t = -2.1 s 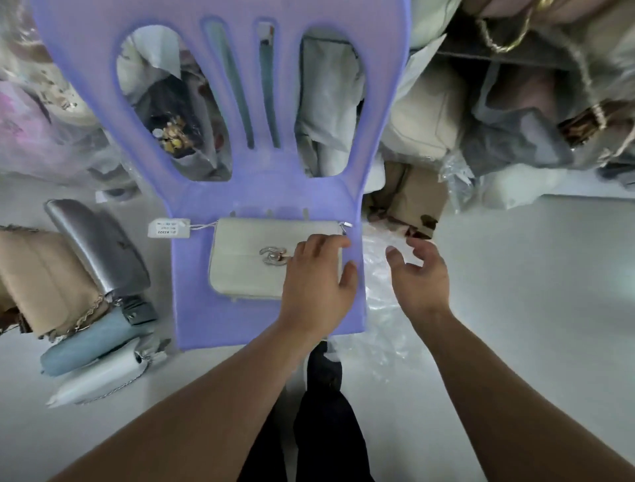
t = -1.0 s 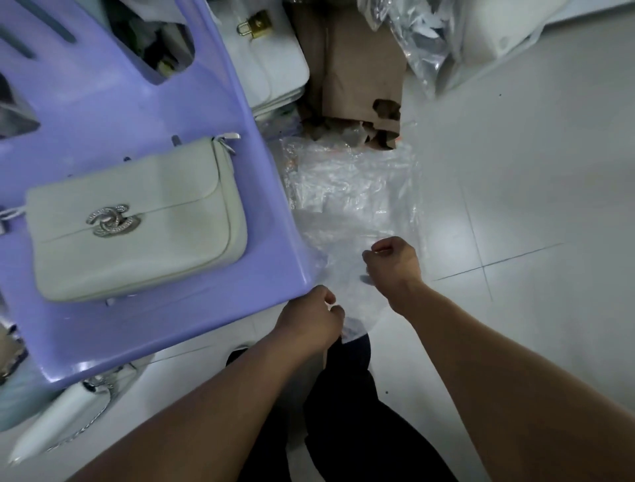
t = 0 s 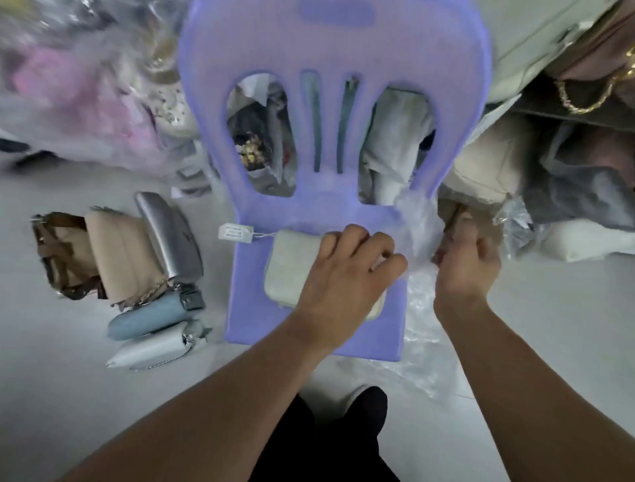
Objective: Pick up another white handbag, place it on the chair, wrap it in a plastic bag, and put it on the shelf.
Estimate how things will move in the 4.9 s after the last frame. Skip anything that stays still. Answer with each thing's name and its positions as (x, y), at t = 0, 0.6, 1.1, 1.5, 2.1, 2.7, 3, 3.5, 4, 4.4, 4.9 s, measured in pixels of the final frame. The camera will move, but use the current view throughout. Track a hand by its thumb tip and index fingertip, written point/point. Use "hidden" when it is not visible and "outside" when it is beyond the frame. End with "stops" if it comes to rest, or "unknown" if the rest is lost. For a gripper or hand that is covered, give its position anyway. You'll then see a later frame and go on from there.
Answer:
cream handbag with silver double-C clasp: (303, 270) (303, 270) (303, 270) (303, 270) (318, 281) (316, 281) (321, 281) (304, 272) (312, 303) (318, 300) (310, 272)
clear plastic bag: (419, 234) (219, 280) (203, 308) (259, 281) (78, 317) (188, 233) (202, 209) (212, 202) (219, 210) (221, 213) (227, 233)
left hand: (351, 267)/(383, 266) (176, 291)/(162, 305) (316, 259)/(306, 249) (232, 277)/(232, 260) (199, 273)/(192, 252) (247, 249)/(250, 221) (276, 270)/(298, 226) (244, 255)/(213, 244) (262, 234)/(225, 226) (216, 268)/(213, 251) (286, 342)/(293, 341)
right hand: (462, 215)/(451, 238) (304, 264)/(296, 258) (305, 269)/(288, 276) (327, 244)/(324, 239) (304, 298)/(321, 240) (316, 305)/(323, 245) (303, 297)/(335, 224) (296, 275)/(337, 235) (301, 307)/(333, 252) (308, 298)/(347, 251) (304, 294)/(342, 250)

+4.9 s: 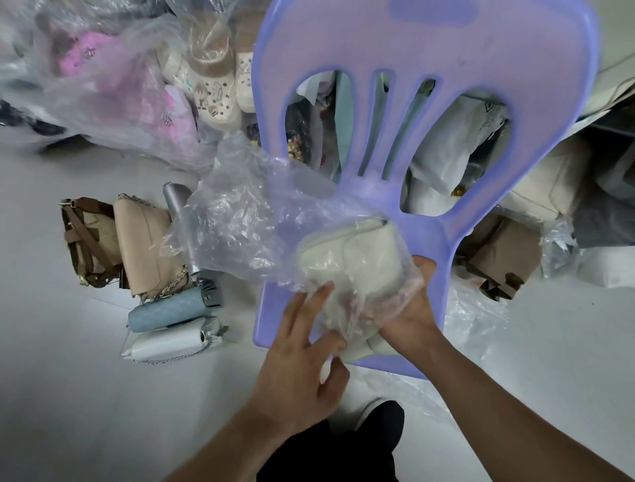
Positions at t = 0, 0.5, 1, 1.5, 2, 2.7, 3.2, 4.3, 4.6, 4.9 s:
cream handbag with silver double-C clasp: (352, 280) (340, 267) (337, 255) (337, 252) (337, 252) (338, 263) (343, 236) (405, 188) (420, 181) (442, 165)
clear plastic bag: (278, 234) (279, 224) (290, 217) (297, 197) (301, 203) (332, 226) (346, 248) (387, 157) (400, 154) (403, 155)
left hand: (332, 355)/(339, 353) (307, 274)/(296, 274) (343, 293)/(327, 274) (345, 299)/(326, 274) (341, 300)/(313, 270) (328, 315)/(311, 269) (341, 280)/(315, 237) (311, 211)/(287, 159) (395, 106)/(339, 141) (389, 84)/(378, 115)
right hand: (349, 303)/(388, 260) (331, 288)/(390, 262) (353, 310)/(378, 268) (387, 273)/(372, 256) (372, 281)/(368, 231) (350, 315)/(357, 265) (348, 296)/(352, 274) (447, 206)/(433, 197) (415, 166)/(459, 155) (449, 155)/(438, 188)

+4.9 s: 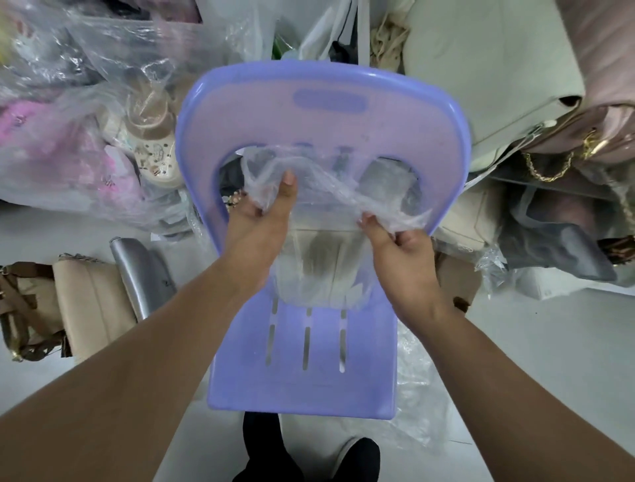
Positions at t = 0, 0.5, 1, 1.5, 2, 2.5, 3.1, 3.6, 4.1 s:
cream handbag with silver double-C clasp: (322, 263) (303, 281) (289, 303) (301, 308) (292, 314) (293, 309) (307, 302) (301, 298) (283, 293)
clear plastic bag: (325, 219) (296, 255) (279, 283) (299, 296) (289, 295) (285, 284) (304, 292) (301, 290) (282, 286)
left hand: (299, 164)/(299, 184) (238, 206)/(266, 203) (227, 257)/(256, 249) (270, 243)/(266, 267) (277, 255)/(293, 249) (292, 290)/(263, 228) (303, 285)/(317, 271) (275, 261)/(285, 236) (289, 241)/(296, 244)
right hand: (366, 216)/(364, 242) (316, 235)/(331, 227) (335, 244)/(345, 251) (332, 235)/(338, 234) (273, 276)/(271, 294) (271, 242)/(271, 272) (301, 232)/(285, 245) (294, 264)/(276, 256) (306, 258)/(301, 255)

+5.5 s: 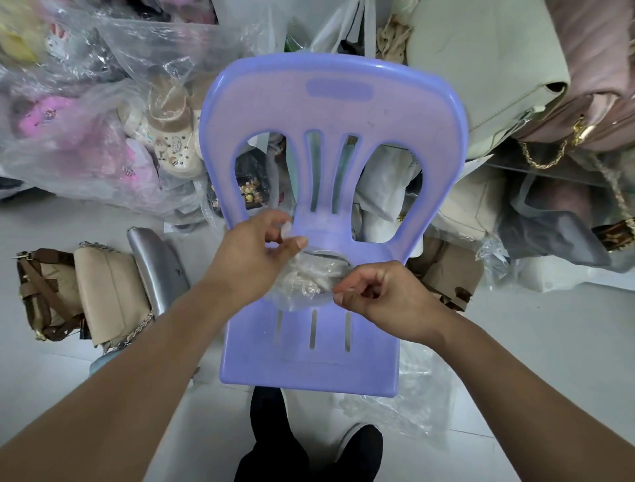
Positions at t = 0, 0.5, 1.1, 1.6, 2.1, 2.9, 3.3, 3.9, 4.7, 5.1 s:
cream handbag with silver double-C clasp: (308, 278) (304, 279) (325, 291) (352, 296) (550, 169) hidden hidden hidden hidden hidden
clear plastic bag: (306, 276) (302, 277) (315, 289) (352, 296) (555, 156) hidden hidden hidden hidden hidden
left hand: (301, 236)/(290, 228) (295, 234)/(279, 237) (388, 316)/(373, 338) (275, 280)/(260, 300) outside/(356, 57) unknown
right hand: (337, 296)/(337, 298) (328, 295)/(328, 295) (359, 276)/(359, 290) (387, 303)/(393, 269) outside unknown

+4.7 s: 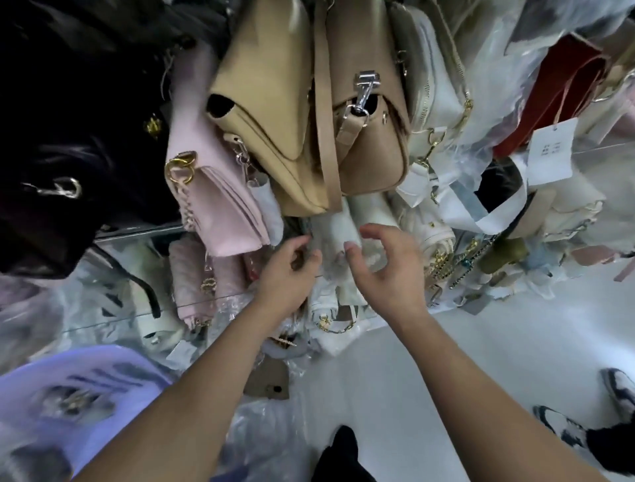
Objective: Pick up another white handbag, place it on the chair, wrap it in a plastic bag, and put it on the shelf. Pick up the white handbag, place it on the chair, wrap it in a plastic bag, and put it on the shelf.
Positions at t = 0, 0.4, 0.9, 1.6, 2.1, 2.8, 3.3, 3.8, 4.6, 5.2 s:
left hand: (319, 251)/(310, 238) (159, 355)/(162, 334) outside outside outside outside outside outside outside outside
right hand: (351, 246)/(361, 234) (186, 320)/(195, 300) outside outside outside outside outside outside unknown

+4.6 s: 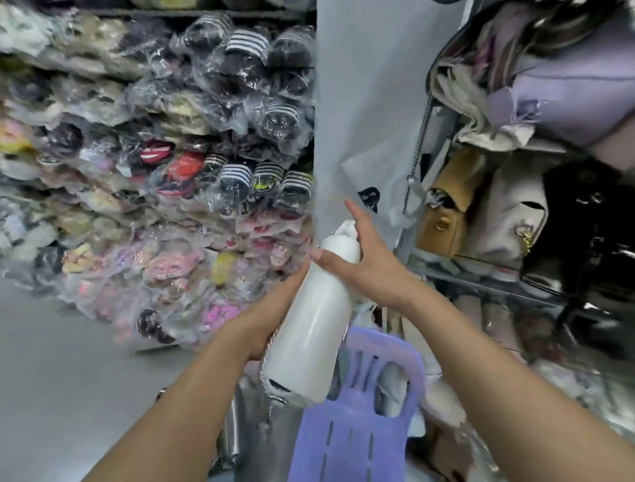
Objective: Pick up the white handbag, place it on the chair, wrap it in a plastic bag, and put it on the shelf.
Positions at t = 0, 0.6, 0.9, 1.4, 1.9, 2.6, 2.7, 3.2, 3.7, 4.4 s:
white handbag with H clasp and chain: (313, 318) (378, 362) (379, 382) (366, 428) (344, 452) (322, 430) stops
left hand: (312, 260)/(336, 298) (371, 293)/(393, 329) (377, 325)/(369, 344) (341, 386)/(334, 390) (324, 416)/(321, 425) outside outside outside outside outside
right hand: (311, 252)/(342, 200) (440, 319)/(436, 342) (425, 349)/(420, 376) (396, 405)/(399, 414) (373, 428)/(382, 437) outside outside outside outside outside

